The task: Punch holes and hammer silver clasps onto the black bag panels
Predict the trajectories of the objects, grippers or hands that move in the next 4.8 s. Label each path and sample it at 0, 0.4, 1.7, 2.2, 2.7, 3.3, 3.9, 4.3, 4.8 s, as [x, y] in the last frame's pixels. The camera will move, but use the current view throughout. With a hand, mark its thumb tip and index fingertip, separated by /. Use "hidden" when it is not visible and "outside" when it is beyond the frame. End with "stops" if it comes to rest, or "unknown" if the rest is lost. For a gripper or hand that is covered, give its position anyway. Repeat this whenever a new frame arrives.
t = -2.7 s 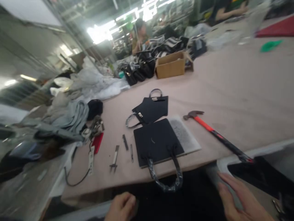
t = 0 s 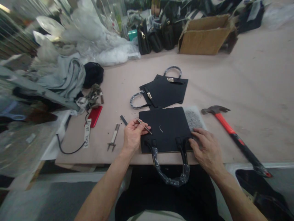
thin round metal punch: [146, 128] [124, 126] hidden hidden [138, 119] stops
flat dark metal punch: [124, 121] [124, 121] [124, 121] [124, 121] [124, 121] [126, 122] [141, 124] [153, 132] [155, 135]
two-pronged metal punch: [114, 136] hidden [110, 133] [109, 129] [109, 125] [113, 120] stops
left hand: [147, 121]/[142, 122] [125, 120]/[123, 121] [115, 132]/[114, 132] unknown

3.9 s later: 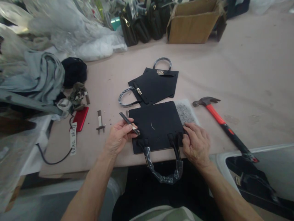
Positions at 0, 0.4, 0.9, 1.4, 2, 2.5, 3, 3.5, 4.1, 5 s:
claw hammer with orange and black handle: [223, 124] [223, 124] [223, 124] [223, 124] [223, 124] [223, 124] [223, 124] [223, 124] [223, 124] [235, 137]
flat dark metal punch: [130, 123] [143, 130] [146, 134] [147, 137] [149, 135] [148, 138] [151, 138] [149, 137] [150, 138] [154, 137]
left hand: [134, 126]/[132, 121] [149, 135]/[150, 132] [151, 137]/[153, 136] [152, 138]/[154, 137] [152, 138]/[155, 137] [152, 139]/[154, 138] [153, 140]/[156, 138] [152, 139]/[155, 138] [154, 140]/[156, 138] [155, 140]/[158, 139]
right hand: [184, 134]/[182, 128] [184, 134]/[183, 128] [184, 135]/[183, 128] [184, 135]/[183, 128] [180, 142]/[181, 129] [177, 146]/[181, 130] [177, 146]/[181, 130] [177, 146]/[181, 130] [177, 147]/[181, 131] [221, 122]/[224, 133]

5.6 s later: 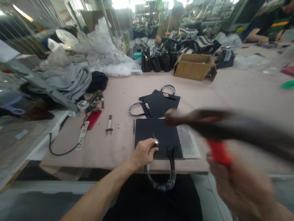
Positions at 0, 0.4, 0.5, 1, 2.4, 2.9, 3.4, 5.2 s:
claw hammer with orange and black handle: [221, 153] [190, 159] [199, 154] [178, 136] [176, 136] [176, 135] [176, 134] [217, 156]
flat dark metal punch: [156, 143] [157, 144] [157, 144] [163, 145] [158, 139] [154, 140] [151, 141] [164, 143]
left hand: [156, 148]/[157, 148] [156, 147]/[157, 148] [156, 147]/[157, 147] [156, 149]/[158, 147] [161, 145]/[162, 144] unknown
right hand: [200, 161]/[207, 170] [197, 165]/[205, 174] [197, 157]/[204, 167] [171, 140]/[177, 139] [173, 141]/[179, 141] unknown

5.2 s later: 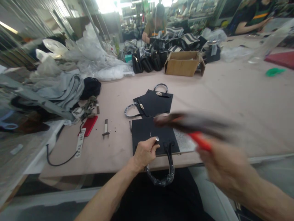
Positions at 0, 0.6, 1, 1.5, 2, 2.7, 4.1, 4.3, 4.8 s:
claw hammer with orange and black handle: [206, 146] [173, 132] [174, 132] [174, 131] [174, 132] [174, 133] [190, 147] [196, 143] [200, 133]
thin round metal punch: [130, 128] [130, 128] [130, 128] [130, 128] [123, 127] [150, 137] [155, 143] stops
flat dark metal punch: [157, 140] [156, 142] [129, 128] [122, 131] [116, 133] stops
left hand: [157, 145]/[158, 144] [157, 145]/[159, 143] [134, 128]/[132, 128] [127, 126]/[125, 129] [126, 124]/[126, 123] [152, 136]/[152, 137] [155, 144]/[158, 145] stops
right hand: [197, 150]/[204, 161] [166, 136]/[173, 134] [165, 136]/[173, 134] [166, 134]/[174, 135] [166, 136]/[174, 135] [165, 136]/[173, 135] [192, 149]/[197, 159] [190, 145]/[199, 153] [194, 130]/[195, 128]

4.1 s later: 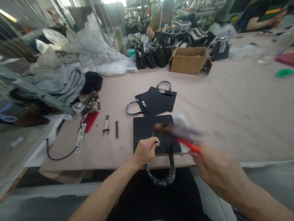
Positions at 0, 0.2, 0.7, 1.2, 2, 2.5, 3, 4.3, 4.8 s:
black bag panel with wrapped handle: [156, 135] [156, 135] [156, 135] [156, 135] [156, 136] [156, 135] [157, 135] [137, 136] hidden
claw hammer with orange and black handle: [195, 149] [201, 145] [204, 133] [206, 138] stops
thin round metal punch: [157, 141] [156, 142] [157, 142] [126, 125] [121, 134] stops
left hand: [157, 143]/[160, 144] [157, 143]/[160, 144] [157, 143]/[160, 144] [130, 123]/[129, 124] [137, 136]/[133, 131] [144, 141]/[146, 142] [134, 146]/[138, 143] [136, 145]/[125, 135] unknown
right hand: [198, 152]/[203, 162] [195, 147]/[204, 155] [198, 130]/[199, 128] [170, 140]/[168, 132] [184, 142]/[181, 133] [176, 139]/[175, 142] [178, 138]/[175, 135] unknown

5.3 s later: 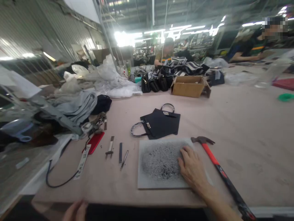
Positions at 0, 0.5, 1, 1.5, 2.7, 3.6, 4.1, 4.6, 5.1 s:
black bag panel with wrapped handle: [157, 124] [157, 124] [155, 153] [159, 159] [163, 159] [161, 157] stops
two-pronged metal punch: [111, 146] [111, 146] [111, 146] [111, 146] [111, 146] [111, 146] [110, 144] [108, 145] [130, 159]
left hand: [113, 176]/[117, 170] [133, 133]/[136, 136] [180, 202]/[179, 205] outside [147, 175]/[141, 160] [123, 153]/[118, 156] [112, 148]/[107, 151] [114, 149]/[111, 149] [138, 163]/[138, 160]
right hand: [180, 156]/[179, 150] [181, 156]/[180, 150] [188, 154]/[186, 149] [171, 167]/[169, 158] [157, 171]/[153, 166] [157, 169]/[154, 166] [157, 169]/[155, 165] [157, 170]/[153, 166] [157, 172]/[152, 170]

